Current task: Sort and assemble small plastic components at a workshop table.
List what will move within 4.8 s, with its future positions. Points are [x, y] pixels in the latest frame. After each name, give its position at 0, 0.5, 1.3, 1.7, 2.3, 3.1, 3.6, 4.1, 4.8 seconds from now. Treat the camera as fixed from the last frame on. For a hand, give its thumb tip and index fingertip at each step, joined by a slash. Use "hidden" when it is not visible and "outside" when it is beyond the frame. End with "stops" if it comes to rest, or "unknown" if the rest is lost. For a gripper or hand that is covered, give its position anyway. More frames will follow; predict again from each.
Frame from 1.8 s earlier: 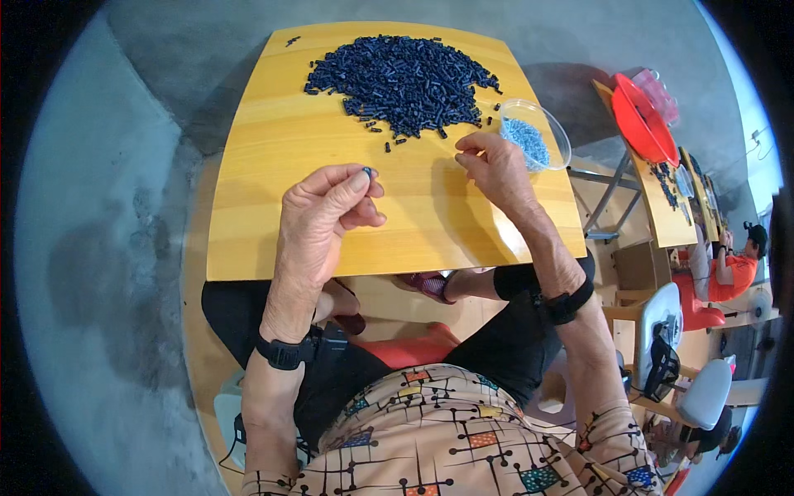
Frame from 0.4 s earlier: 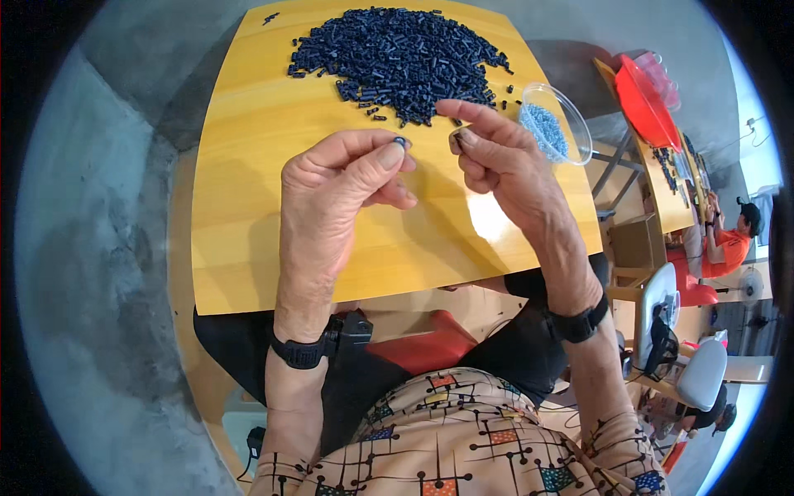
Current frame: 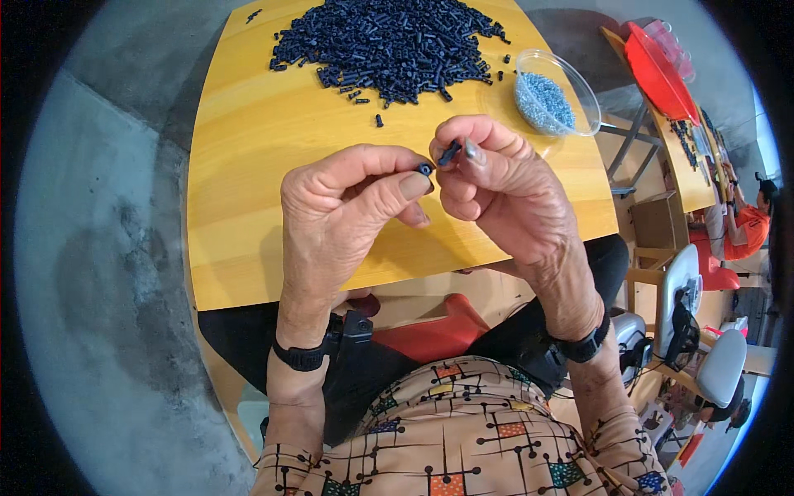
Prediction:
short black plastic cap: [424, 170] [423, 178] [427, 184] [432, 185] [431, 184] [430, 173] [426, 183] [421, 197] [428, 196]
black plastic stem: [449, 154] [440, 173] [441, 179] [441, 179] [442, 180] [435, 167] [431, 178] [427, 188] [431, 190]
left hand: [416, 177]/[416, 163] [416, 191]/[415, 173] [420, 192]/[419, 183] [428, 196]/[428, 187] [428, 193]/[429, 187] [420, 188]/[424, 175] [421, 192]/[424, 182] [416, 205]/[417, 192] [423, 201]/[429, 194]
right hand: [471, 143]/[443, 129] [458, 165]/[431, 155] [451, 175]/[436, 167] [449, 178]/[438, 168] [447, 183]/[433, 172] [447, 156]/[419, 151] [444, 154]/[425, 161] [432, 163]/[410, 168] [440, 170]/[423, 177]

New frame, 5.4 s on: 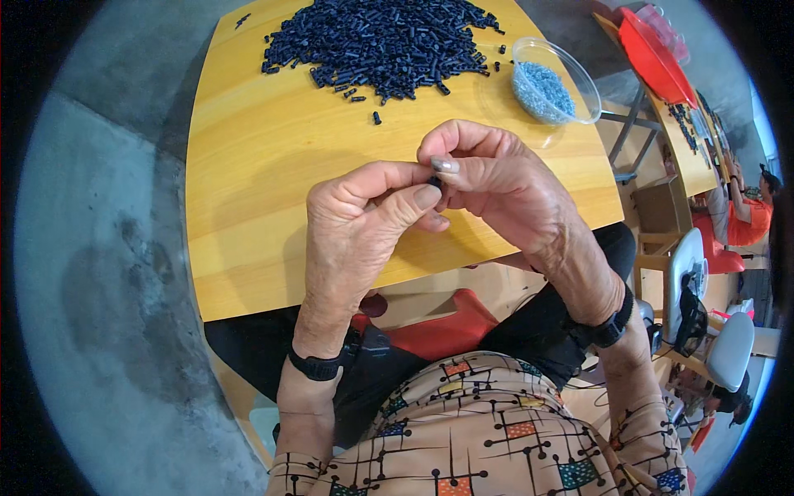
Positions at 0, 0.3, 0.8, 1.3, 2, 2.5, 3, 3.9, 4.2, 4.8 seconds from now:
short black plastic cap: [434, 184] [440, 191] hidden hidden hidden [430, 207] hidden hidden hidden hidden
black plastic stem: [437, 179] [442, 188] hidden hidden hidden [436, 204] hidden hidden hidden hidden
left hand: [430, 187]/[434, 175] [442, 197]/[444, 182] [440, 205]/[443, 189] [434, 212]/[430, 203] [435, 214]/[425, 201] [434, 213]/[431, 207] [436, 216]/[430, 214] [426, 220]/[427, 220] [431, 220]/[424, 213] [427, 220]/[423, 214]
right hand: [447, 162]/[432, 158] [446, 173]/[433, 165] [444, 188]/[438, 180] [436, 198]/[432, 189] [433, 203]/[430, 191] [431, 112]/[413, 117] [398, 133]/[400, 125] [410, 107]/[370, 118] [395, 118]/[364, 123] [385, 127]/[359, 131]

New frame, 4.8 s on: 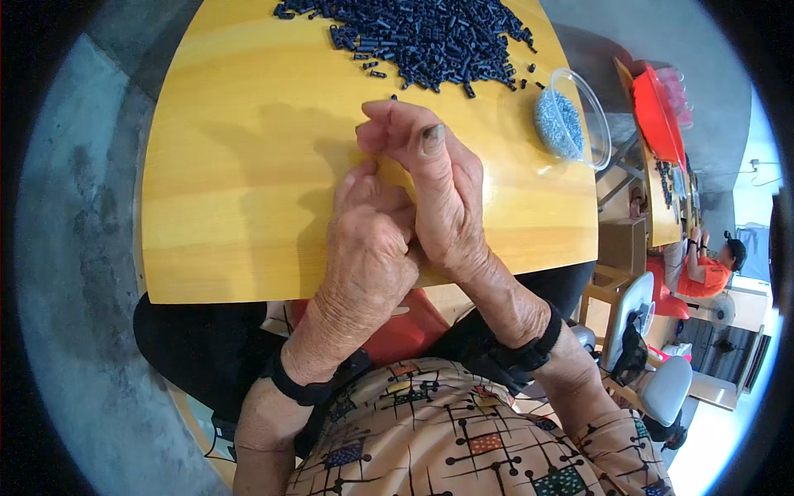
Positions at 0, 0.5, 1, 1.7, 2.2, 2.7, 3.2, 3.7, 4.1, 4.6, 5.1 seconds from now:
short black plastic cap: hidden hidden hidden [526, 279] [619, 235] hidden hidden hidden hidden hidden hidden
black plastic stem: hidden hidden hidden [529, 277] [619, 231] hidden hidden hidden hidden hidden hidden
black plastic stem: [393, 98] [393, 98] [393, 98] [393, 98] [393, 98] [387, 101] [401, 104] [409, 109] stops
short black plastic cap: [469, 91] [469, 91] [469, 91] [469, 91] [469, 91] [469, 91] [469, 91] [469, 91] [469, 91] [465, 93] [467, 118]
left hand: [424, 228]/[423, 222] [430, 228]/[428, 219] [414, 217]/[411, 187] [513, 267]/[503, 269] [391, 113]/[398, 86] [369, 108]/[367, 100] [377, 109]/[375, 101] [389, 123]/[391, 100] [401, 115]/[400, 92] [454, 98]/[463, 85] [459, 120]/[459, 111]
right hand: [428, 123]/[377, 113] [414, 128]/[372, 119] [394, 136]/[369, 117] [533, 290]/[552, 260] [624, 239]/[619, 225] [603, 132]/[605, 127] [593, 191]/[595, 173] [595, 128]/[594, 120] [553, 128]/[555, 118] [571, 119]/[569, 116] [610, 153]/[596, 144]

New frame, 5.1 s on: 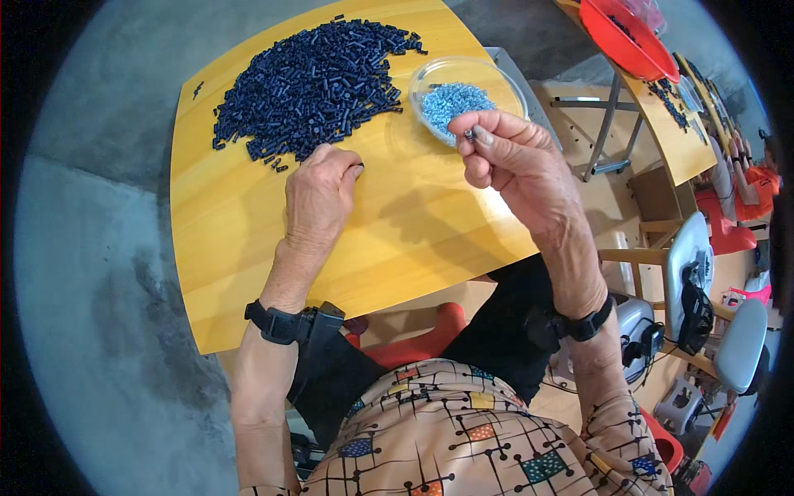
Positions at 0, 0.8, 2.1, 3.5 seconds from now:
short black plastic cap: [360, 165] [374, 232] [361, 254] [348, 261]
small silvery metal spring: [469, 134] [405, 218] [374, 252] [378, 250]
left hand: [356, 168]/[354, 161] [367, 236]/[378, 219] [360, 261]/[360, 240] [339, 261]/[347, 249]
right hand: [479, 128]/[457, 129] [416, 215]/[395, 213] [384, 248]/[374, 237] [383, 246]/[372, 241]

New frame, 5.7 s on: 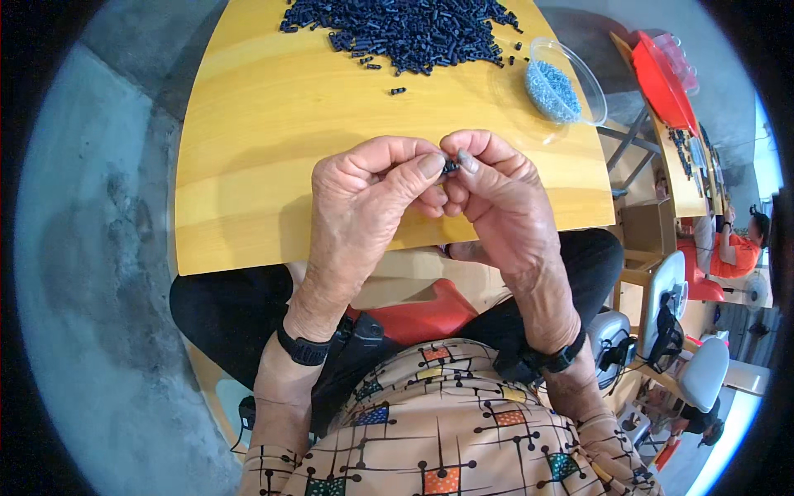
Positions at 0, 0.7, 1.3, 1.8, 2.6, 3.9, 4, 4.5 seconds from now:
black plastic stem: [397, 91] [397, 91] [397, 91] [435, 101] [438, 146] [435, 164] stops
short black plastic cap: [447, 166] [444, 170] [409, 147] [404, 147] [421, 156] [429, 167] stops
small silvery metal spring: [455, 166] [432, 156] [412, 147] [405, 146] [425, 153] hidden hidden hidden
left hand: [438, 160]/[439, 157] [436, 169]/[438, 159] [397, 151]/[404, 142] [396, 153]/[399, 138] [414, 162]/[413, 147] [423, 170]/[425, 157] [427, 171]/[426, 156] [429, 178]/[428, 158]
right hand: [470, 154]/[448, 145] [458, 154]/[448, 144] [407, 90]/[406, 81] [449, 86]/[432, 95] [454, 140]/[440, 132] [442, 163]/[430, 155] stops

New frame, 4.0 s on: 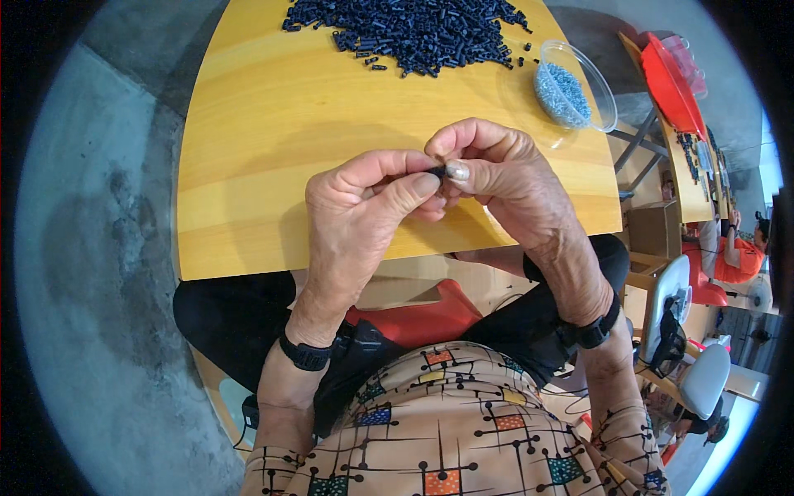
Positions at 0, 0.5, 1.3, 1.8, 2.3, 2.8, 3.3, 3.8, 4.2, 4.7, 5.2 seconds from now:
black plastic stem: [442, 171] [442, 173] [448, 188] hidden hidden hidden hidden hidden hidden hidden hidden
short black plastic cap: [435, 174] [432, 177] [444, 189] hidden hidden hidden hidden hidden hidden hidden hidden
left hand: [432, 178]/[431, 162] [434, 185]/[433, 165] [437, 199]/[442, 174] [441, 209]/[445, 181] [446, 197]/[448, 166] [445, 200]/[448, 182] [458, 216]/[466, 199] [486, 230]/[495, 214] [550, 276]/[564, 244] [462, 159]/[468, 132] [417, 136]/[415, 108]
right hand: [450, 165]/[436, 153] [449, 169]/[436, 155] [458, 181]/[423, 209] [450, 194]/[412, 203] [444, 189]/[410, 202] [448, 208]/[415, 217] [472, 219]/[437, 230] [493, 231]/[463, 236] [584, 250]/[562, 248] [624, 98]/[615, 102] [589, 99]/[575, 76]

